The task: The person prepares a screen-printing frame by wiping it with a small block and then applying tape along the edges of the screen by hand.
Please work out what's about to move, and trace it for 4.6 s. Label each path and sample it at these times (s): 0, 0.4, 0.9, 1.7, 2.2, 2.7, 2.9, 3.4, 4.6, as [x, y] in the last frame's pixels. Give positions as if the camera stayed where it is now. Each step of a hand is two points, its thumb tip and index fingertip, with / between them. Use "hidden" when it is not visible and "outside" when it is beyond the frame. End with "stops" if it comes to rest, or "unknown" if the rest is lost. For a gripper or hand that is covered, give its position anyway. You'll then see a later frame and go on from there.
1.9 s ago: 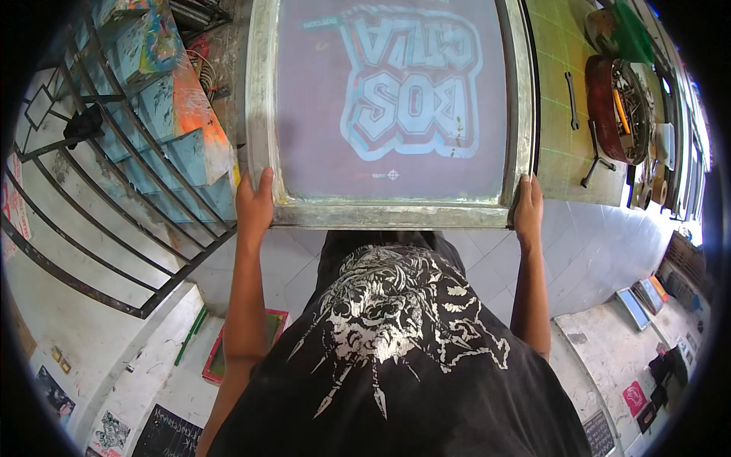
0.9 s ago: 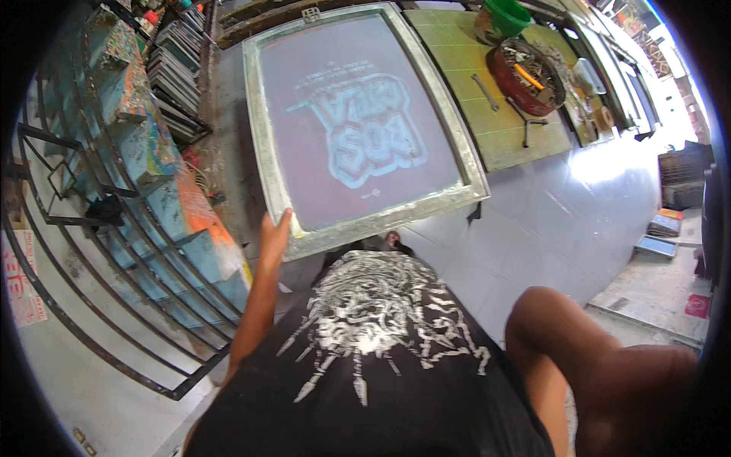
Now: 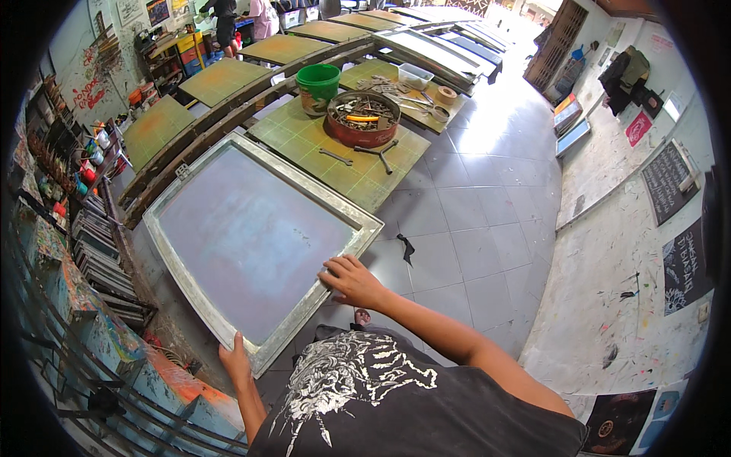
screen-printing frame with blue mesh: [255, 238] [250, 245] [97, 203] [187, 240] [233, 230] [233, 222] [216, 203] [245, 250] [273, 239]
left hand: [238, 333]/[231, 330] [227, 348]/[218, 343] unknown
right hand: [336, 294]/[324, 273] [328, 292]/[325, 287] [255, 213]/[245, 185] [383, 252]/[359, 255] [366, 271]/[353, 276] [330, 154]/[314, 167] [306, 169]/[296, 175] [307, 294]/[304, 300] [405, 173]/[403, 171]

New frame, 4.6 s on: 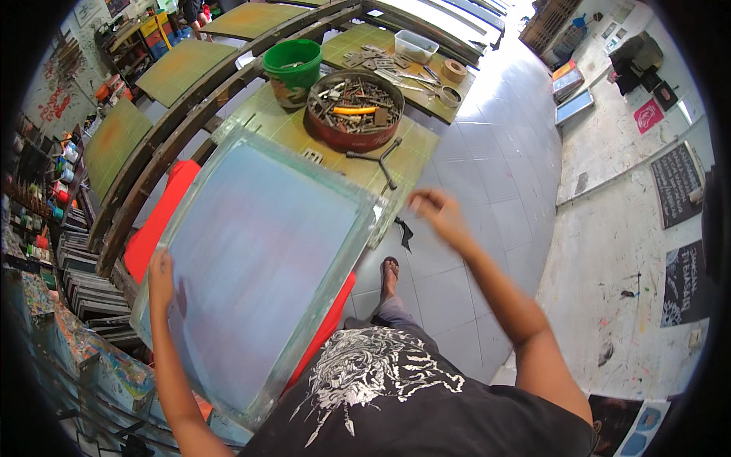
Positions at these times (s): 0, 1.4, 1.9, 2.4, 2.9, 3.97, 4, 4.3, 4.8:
screen-printing frame with blue mesh: [257, 268] [246, 268] [246, 268] [246, 268] [246, 268] [249, 283] [248, 286] [247, 289] [241, 282]
small yellowish sponge block: hidden [426, 45] [413, 39] [429, 43] [431, 37] [361, 213] [361, 215] [310, 297] [256, 390]
left hand: [167, 256]/[165, 249] [352, 370]/[353, 373] [376, 394]/[378, 396] [397, 385]/[403, 387] [375, 398]/[371, 399] [243, 413]/[223, 407] [242, 413]/[223, 407] [240, 416]/[226, 404] [248, 414]/[227, 401]
right hand: [414, 201]/[410, 195] [433, 38]/[424, 43] [419, 34]/[419, 40] [423, 46]/[422, 46] [430, 32]/[427, 37] [359, 220]/[363, 198] [358, 223]/[362, 202] [310, 306]/[311, 286] [265, 391]/[258, 376]

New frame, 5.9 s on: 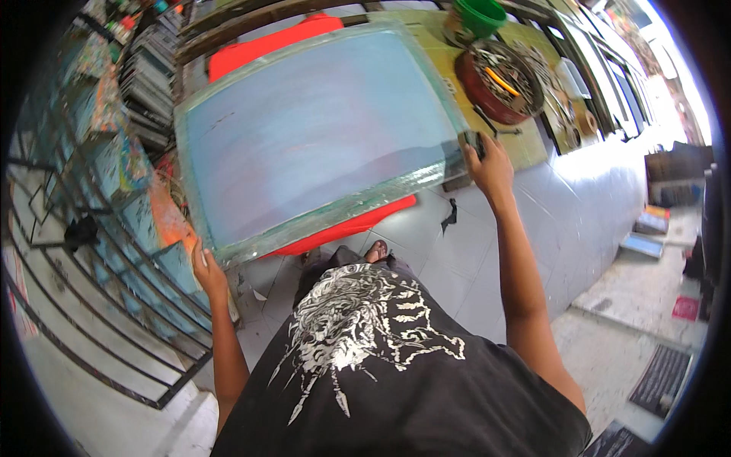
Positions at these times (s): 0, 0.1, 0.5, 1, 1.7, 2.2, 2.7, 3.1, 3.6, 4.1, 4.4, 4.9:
screen-printing frame with blue mesh: [318, 137] [316, 136] [310, 139] [319, 140] [302, 147] [309, 142] [320, 140] [308, 149] [310, 145] [312, 141] [311, 139] [318, 129]
small yellowish sponge block: [472, 145] [463, 150] [359, 195] [194, 103] [374, 36] [302, 53] [196, 112] [333, 39] [380, 34] [184, 117] [237, 54] [601, 96]
left hand: [205, 251]/[200, 238] [205, 251]/[200, 239] [214, 253]/[204, 237] [229, 253]/[211, 234] [222, 261]/[208, 243] stops
right hand: [469, 147]/[479, 134] [460, 154]/[472, 137] [363, 196]/[375, 171] [197, 109]/[208, 96] [375, 39]/[385, 36] [302, 57]/[314, 53] [200, 112]/[203, 107] [339, 43]/[346, 38] [381, 37]/[390, 38] [184, 125]/[190, 121] [250, 39]/[242, 46] [592, 92]/[590, 95]

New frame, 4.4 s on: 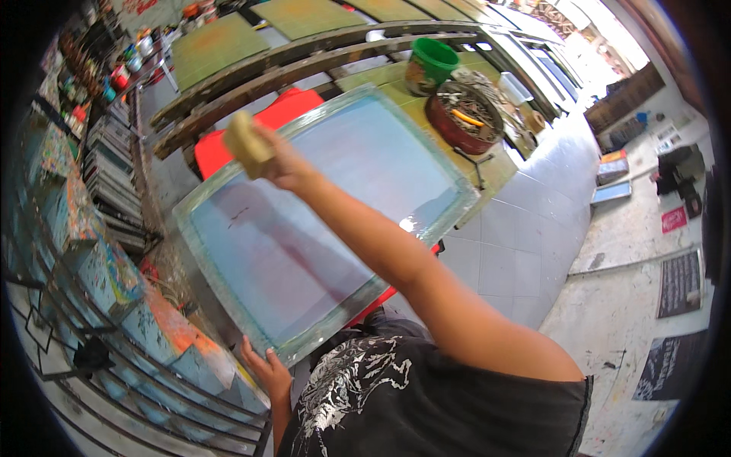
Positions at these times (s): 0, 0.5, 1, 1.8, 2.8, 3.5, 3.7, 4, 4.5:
small yellowish sponge block: [247, 144] [548, 101] [524, 91] stops
roll of brown packing tape: [533, 120] [533, 120] [533, 120] [542, 122] [474, 267] [402, 323] [403, 330] [412, 351] [401, 345]
left hand: [269, 351]/[244, 337] [249, 349]/[225, 349] [390, 327]/[368, 322] [487, 226]/[477, 210] [474, 279]/[446, 239] [411, 322]/[377, 311] [409, 329]/[383, 317] [422, 350]/[398, 337] [405, 351]/[387, 328]
right hand: [258, 125]/[243, 133] [539, 100]/[537, 102] [519, 95]/[522, 90] [529, 128]/[545, 123] [492, 249]/[482, 227] [426, 300]/[412, 297] [417, 311]/[418, 312] [423, 322]/[436, 323] [456, 261]/[461, 264]

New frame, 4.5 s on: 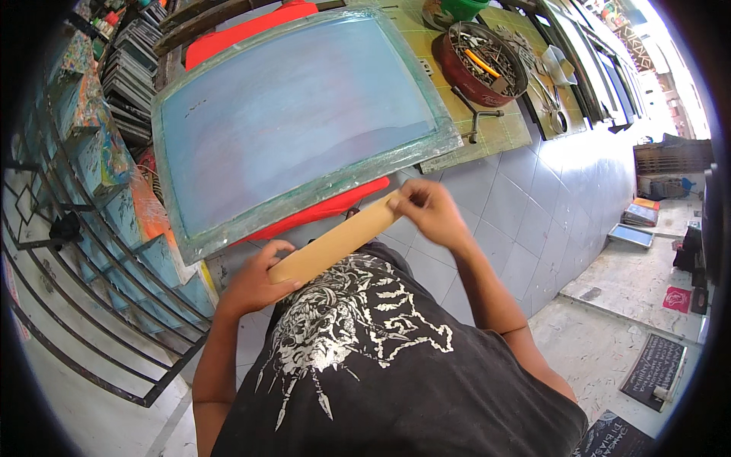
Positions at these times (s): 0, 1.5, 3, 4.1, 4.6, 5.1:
roll of brown packing tape: [280, 272] [166, 263] [170, 235] stops
left hand: [297, 285]/[289, 252] [178, 255]/[183, 243] [182, 238]/[180, 233] stops
right hand: [392, 202]/[400, 209] [458, 132]/[458, 139] [447, 128]/[456, 132] [442, 128]/[452, 133] [445, 134]/[449, 119] [404, 160]/[432, 121]

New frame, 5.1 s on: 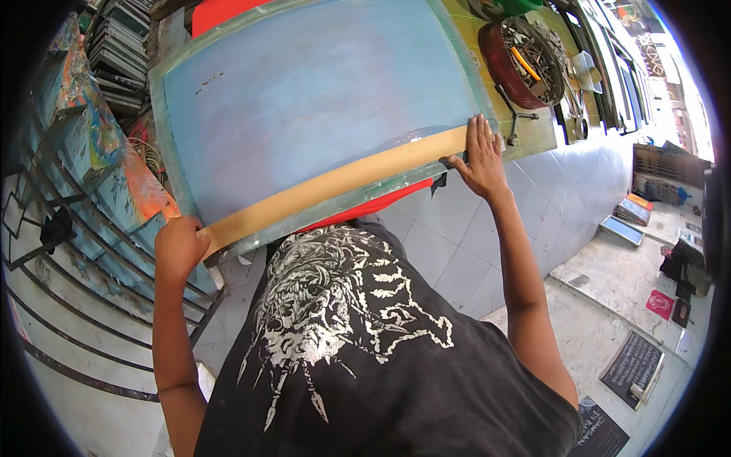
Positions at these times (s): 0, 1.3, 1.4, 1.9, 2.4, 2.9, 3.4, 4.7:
roll of brown packing tape: [185, 232] [186, 249] [188, 248] [193, 246] [188, 240] [182, 240] [182, 240] [166, 288]
left hand: [200, 237]/[196, 232] [204, 245]/[195, 231] [207, 244]/[196, 231] [208, 241]/[198, 234] [216, 234]/[208, 226] [213, 235]/[206, 229] [214, 238]/[210, 234] [170, 286]/[165, 267]
right hand: [446, 155]/[476, 118] [292, 234]/[309, 174] [283, 240]/[297, 178] [240, 270]/[235, 210] [222, 260]/[229, 205] [216, 263]/[220, 210] [219, 264]/[218, 214] [202, 283]/[188, 247]

